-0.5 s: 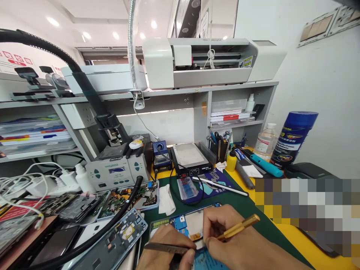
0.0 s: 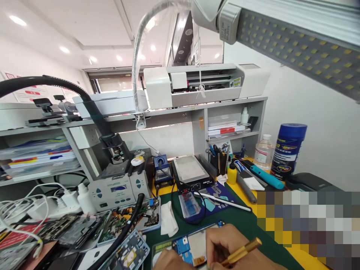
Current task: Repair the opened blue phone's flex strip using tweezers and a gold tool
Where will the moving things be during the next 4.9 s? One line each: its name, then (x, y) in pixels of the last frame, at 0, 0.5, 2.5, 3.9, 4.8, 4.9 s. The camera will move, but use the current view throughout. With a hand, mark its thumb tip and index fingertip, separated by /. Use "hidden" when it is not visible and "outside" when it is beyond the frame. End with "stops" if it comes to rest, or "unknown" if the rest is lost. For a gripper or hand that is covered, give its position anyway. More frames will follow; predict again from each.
gold-handled precision tool: (237, 255) (235, 249) (231, 208) (236, 248) (234, 242) (235, 242)
metal tweezers: hidden outside (154, 241) hidden outside outside
right hand: (217, 267)/(216, 266) (216, 268)/(216, 268) (219, 202)/(222, 207) (213, 264)/(215, 262) (214, 259)/(216, 261) (214, 260)/(216, 261)

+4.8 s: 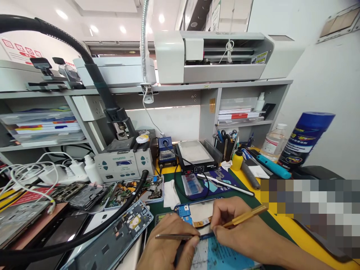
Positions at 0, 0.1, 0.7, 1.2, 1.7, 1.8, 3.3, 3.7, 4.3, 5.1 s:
metal tweezers: (175, 237) (176, 237) (170, 228) (174, 225) (174, 224) (174, 225) hidden hidden (175, 228) (175, 228)

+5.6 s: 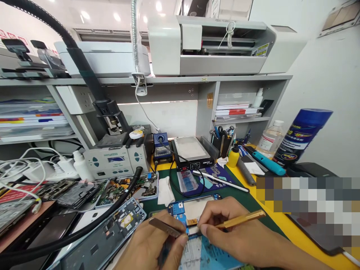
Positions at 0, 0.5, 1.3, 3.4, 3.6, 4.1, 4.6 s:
metal tweezers: (167, 228) (167, 227) (168, 227) (168, 227) (168, 224) (173, 226) (175, 227)
right hand: (204, 229)/(204, 238) (203, 231)/(203, 238) (200, 234)/(204, 242) (203, 231)/(210, 236) (203, 232)/(211, 235) (198, 229)/(205, 240) (195, 230)/(204, 241)

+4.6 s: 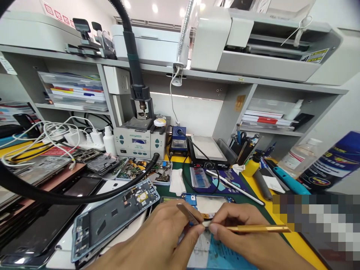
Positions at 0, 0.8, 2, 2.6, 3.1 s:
gold-handled precision tool: (249, 229) (250, 229) (257, 228) (259, 226) (256, 226)
left hand: (199, 229)/(206, 222) (200, 228)/(208, 230) (199, 228)/(206, 229) (198, 228)/(204, 231) (199, 224)/(205, 227)
right hand: (208, 224)/(214, 237) (208, 222)/(214, 236) (214, 224)/(222, 235) (217, 223)/(226, 232) (215, 219)/(223, 232)

